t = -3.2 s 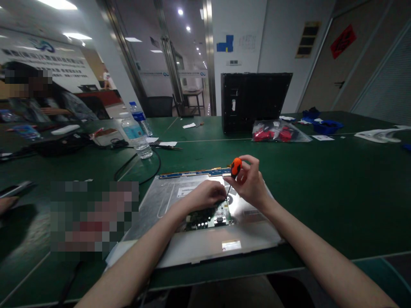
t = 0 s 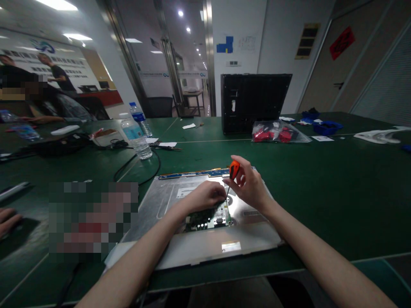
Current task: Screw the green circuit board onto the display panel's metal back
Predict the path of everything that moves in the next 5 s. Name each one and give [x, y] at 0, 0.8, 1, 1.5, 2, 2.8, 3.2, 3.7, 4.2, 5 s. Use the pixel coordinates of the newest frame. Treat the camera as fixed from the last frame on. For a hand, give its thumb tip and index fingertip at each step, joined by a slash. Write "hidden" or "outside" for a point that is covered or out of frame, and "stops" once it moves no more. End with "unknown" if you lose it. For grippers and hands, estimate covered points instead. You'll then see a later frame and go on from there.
left hand: [221, 198]/[224, 202] [222, 198]/[224, 202] [222, 199]/[224, 202] [222, 199]/[224, 202] [222, 199]/[224, 202] [222, 199]/[224, 202] [223, 199]/[225, 202] [225, 196]/[228, 194] stops

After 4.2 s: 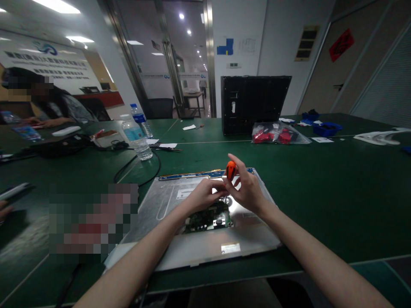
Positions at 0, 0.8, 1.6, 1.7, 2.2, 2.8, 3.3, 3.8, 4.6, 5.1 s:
left hand: [228, 194]/[230, 197] [228, 195]/[230, 197] [226, 194]/[229, 197] [227, 195]/[228, 196] [227, 196]/[228, 198] [228, 196]/[227, 197] [225, 196]/[228, 199] [227, 196]/[227, 198] [226, 199]/[226, 199] [222, 200]/[226, 202]

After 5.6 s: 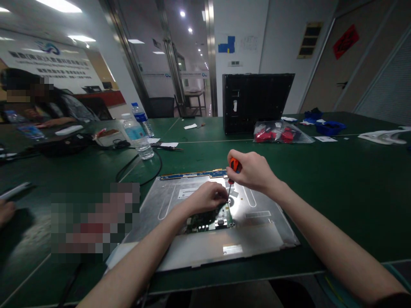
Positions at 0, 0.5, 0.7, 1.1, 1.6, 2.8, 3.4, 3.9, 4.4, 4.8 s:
right hand: [228, 168]/[231, 164] [224, 175]/[224, 167] [214, 173]/[230, 169] [217, 175]/[228, 170] [223, 169]/[231, 170] [219, 171]/[229, 172] [227, 173]/[226, 168] [223, 170]/[226, 169] [227, 175]/[224, 170] [219, 170]/[227, 167]

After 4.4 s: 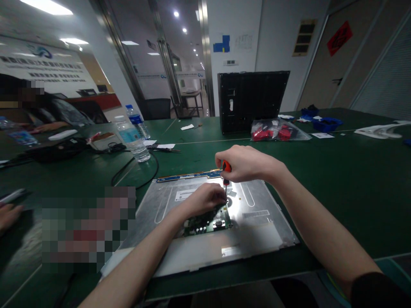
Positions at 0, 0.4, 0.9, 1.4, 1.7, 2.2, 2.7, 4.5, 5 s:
orange and black screwdriver: [226, 175] [227, 174] [251, 161] [256, 166] [252, 168] [252, 169] [256, 174] [264, 171] [253, 185]
left hand: [223, 201]/[224, 205] [222, 202]/[225, 204] [222, 197]/[224, 198] [196, 196]/[190, 198] [198, 197]/[198, 199] [217, 203]/[218, 205] [230, 224]/[231, 226] unknown
right hand: [224, 175]/[220, 170] [216, 171]/[224, 167] [248, 148]/[254, 155] [256, 151]/[261, 160] [250, 154]/[256, 163] [252, 154]/[257, 164] [259, 156]/[261, 167] [263, 153]/[268, 163] [243, 167]/[253, 180]

